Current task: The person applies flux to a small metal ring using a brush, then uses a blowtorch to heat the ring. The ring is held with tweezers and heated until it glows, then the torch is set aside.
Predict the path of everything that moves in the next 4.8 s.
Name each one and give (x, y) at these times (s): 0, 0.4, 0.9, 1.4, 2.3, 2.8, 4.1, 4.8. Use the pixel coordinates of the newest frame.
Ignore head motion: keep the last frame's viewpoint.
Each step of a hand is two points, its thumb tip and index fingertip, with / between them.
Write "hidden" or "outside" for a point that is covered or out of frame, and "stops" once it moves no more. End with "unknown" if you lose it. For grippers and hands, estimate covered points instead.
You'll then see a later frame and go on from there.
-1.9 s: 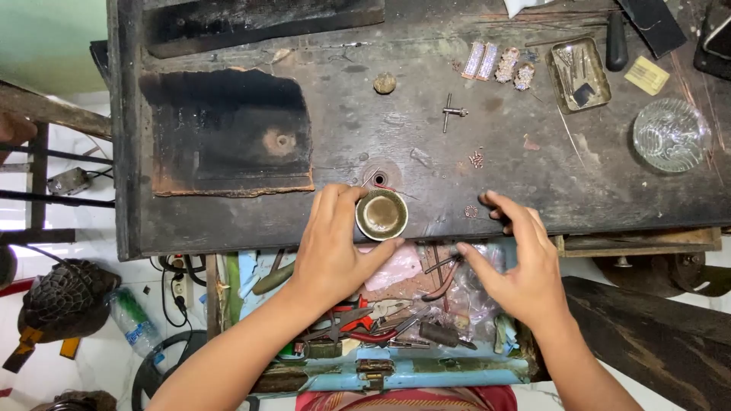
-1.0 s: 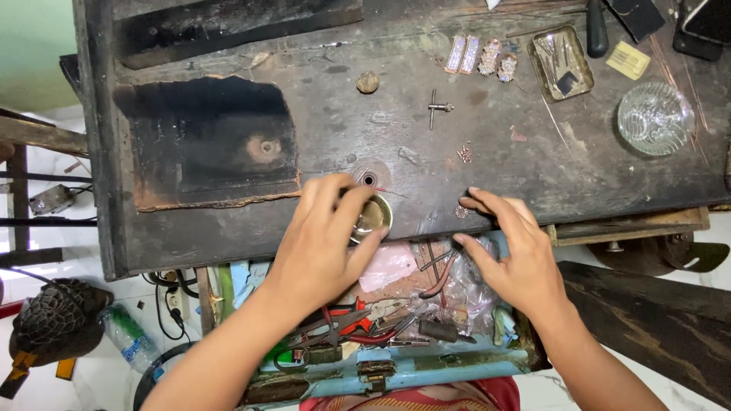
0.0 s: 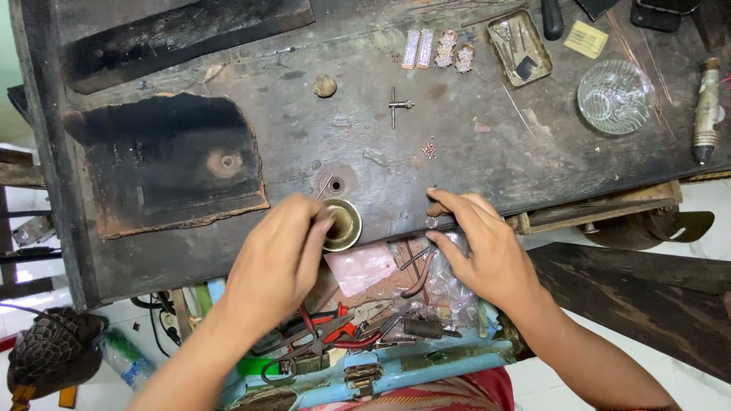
small ornate metal ring: (432, 221) (433, 226) (365, 215) (432, 208) stops
thin red-handled flux brush: (304, 232) (291, 244) (291, 249) (295, 235) (303, 234) (312, 233) (306, 246) (306, 246)
left hand: (329, 225)/(328, 223) (287, 258)/(283, 237) (286, 254)/(286, 241) (282, 238)/(291, 232) (282, 242)/(289, 235) (290, 242)/(294, 233) (383, 337)/(373, 343) (411, 326)/(415, 318)
right hand: (433, 233)/(428, 194) (431, 234)/(429, 198) (363, 225)/(355, 191) (380, 200)/(372, 190) (369, 226)/(354, 196) (368, 226)/(354, 198) (436, 213)/(444, 192) (450, 214)/(458, 193)

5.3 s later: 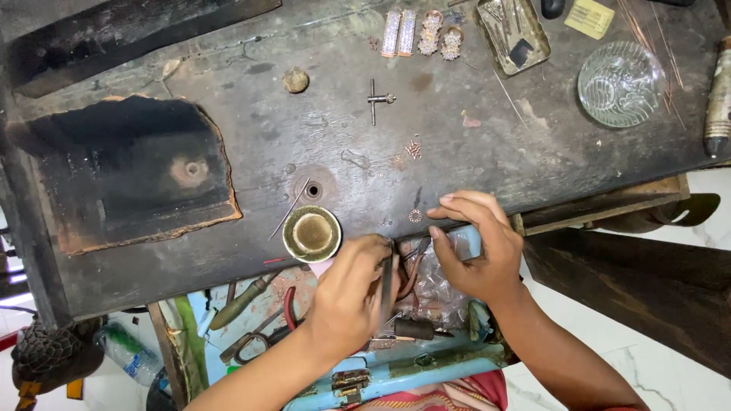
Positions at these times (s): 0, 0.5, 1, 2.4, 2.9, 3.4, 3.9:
flat steel tweezers: (386, 285) (395, 264) (398, 262) (392, 282) (394, 263) (409, 254) (407, 258)
left hand: (393, 263)/(389, 252) (414, 243)/(408, 233) (420, 237)/(414, 235) (411, 309)/(413, 293) (396, 292)/(410, 293) (406, 282)/(422, 287) (402, 288)/(416, 292)
right hand: (435, 226)/(441, 204) (437, 222)/(442, 203) (435, 219)/(440, 208) (436, 225)/(442, 209) (441, 226)/(448, 212) (448, 226)/(449, 211) (451, 227)/(453, 209)

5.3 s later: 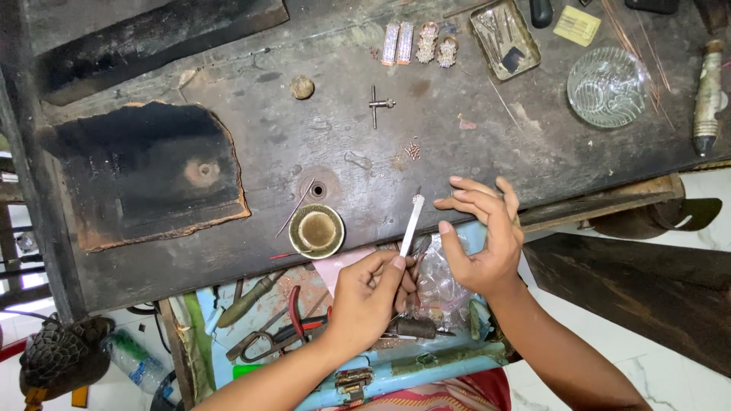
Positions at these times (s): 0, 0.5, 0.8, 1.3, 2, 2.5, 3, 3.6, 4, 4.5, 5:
small ornate metal ring: (418, 200) (419, 200) (420, 200) (419, 200) (422, 202) (419, 200) (419, 204) (419, 203) (420, 206) (420, 206) (425, 228)
flat steel tweezers: (408, 240) (400, 244) (404, 235) (400, 248) (409, 238) (406, 244) (397, 239) (410, 240) (398, 262) (377, 314) (382, 316)
left hand: (401, 259)/(416, 267) (396, 266)/(410, 274) (398, 258)/(413, 266) (395, 273)/(409, 278) (404, 260)/(416, 269) (399, 271)/(413, 280) (392, 262)/(405, 269) (404, 262)/(416, 273) (391, 291)/(400, 300) (362, 335)/(359, 317) (357, 334)/(357, 312)
right hand: (445, 220)/(456, 201) (440, 223)/(451, 200) (437, 224)/(450, 194) (438, 223)/(447, 195) (443, 222)/(456, 196) (438, 225)/(449, 196) (442, 223)/(453, 201) (439, 225)/(452, 197) (430, 231)/(445, 193) (414, 240)/(423, 195) (415, 241)/(421, 206)

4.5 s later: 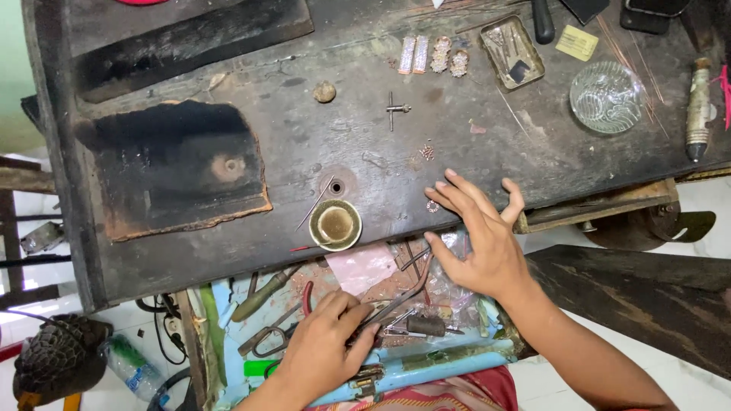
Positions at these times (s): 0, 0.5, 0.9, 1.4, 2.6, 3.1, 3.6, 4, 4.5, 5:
small ornate metal ring: (433, 205) (437, 222) (433, 232) (378, 275) (396, 288) (398, 291) (398, 276) (386, 211) (376, 214) (376, 212)
thin red-handled flux brush: (310, 248) (310, 248) (310, 248) (310, 248) (310, 248) (310, 248) (310, 248) (310, 248) (307, 248) (304, 217)
left hand: (375, 326)/(372, 310) (373, 321)/(373, 300) (386, 315)/(393, 286) (319, 283)/(371, 248) (314, 323)/(365, 262) (315, 327)/(368, 265) (305, 300)/(301, 251) (292, 246)/(284, 234) (282, 250)/(289, 249) (284, 223)/(288, 222)
right hand: (428, 232)/(439, 188) (429, 233)/(436, 199) (421, 244)/(429, 209) (368, 290)/(369, 255) (393, 307)/(403, 274) (393, 309)/(404, 286) (390, 291)/(400, 272) (374, 225)/(389, 205) (368, 228)/(374, 208) (365, 224)/(370, 207)

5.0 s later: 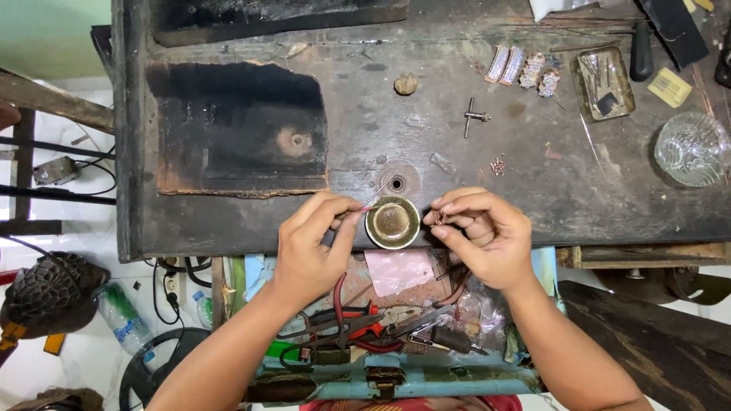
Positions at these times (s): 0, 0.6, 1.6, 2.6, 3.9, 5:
small ornate metal ring: (441, 218) (437, 219) (430, 223) (426, 225) stops
thin red-handled flux brush: (372, 209) (375, 220) (378, 232) (385, 231) (382, 231) (369, 221)
left hand: (356, 212)/(362, 212) (361, 222)/(366, 224) (365, 230)/(371, 234) (379, 231)/(382, 233) (377, 233)/(381, 235) (361, 222)/(363, 226)
right hand: (433, 228)/(444, 212) (433, 231)/(441, 213) (423, 233)/(429, 214) (421, 236)/(428, 220) stops

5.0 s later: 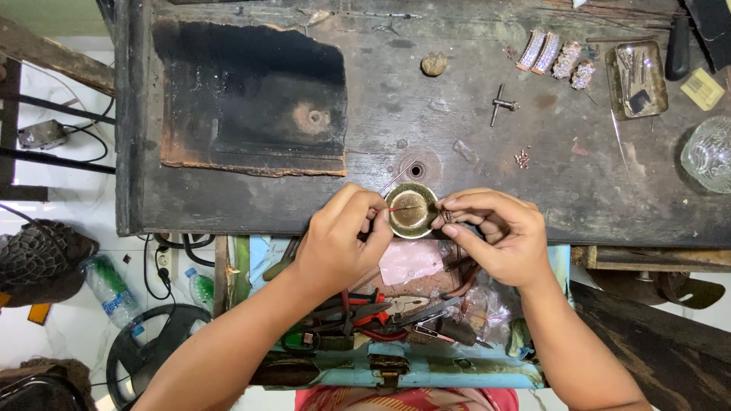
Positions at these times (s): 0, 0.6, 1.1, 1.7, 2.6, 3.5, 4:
thin red-handled flux brush: (399, 209) (401, 211) (414, 221) (417, 220) (418, 222) (411, 214) (400, 207)
left hand: (382, 209)/(383, 213) (386, 212)/(388, 214) (396, 223)/(400, 225) (400, 221)/(404, 223) (400, 222)/(404, 224) (393, 216)/(396, 218) (384, 208)/(386, 212)

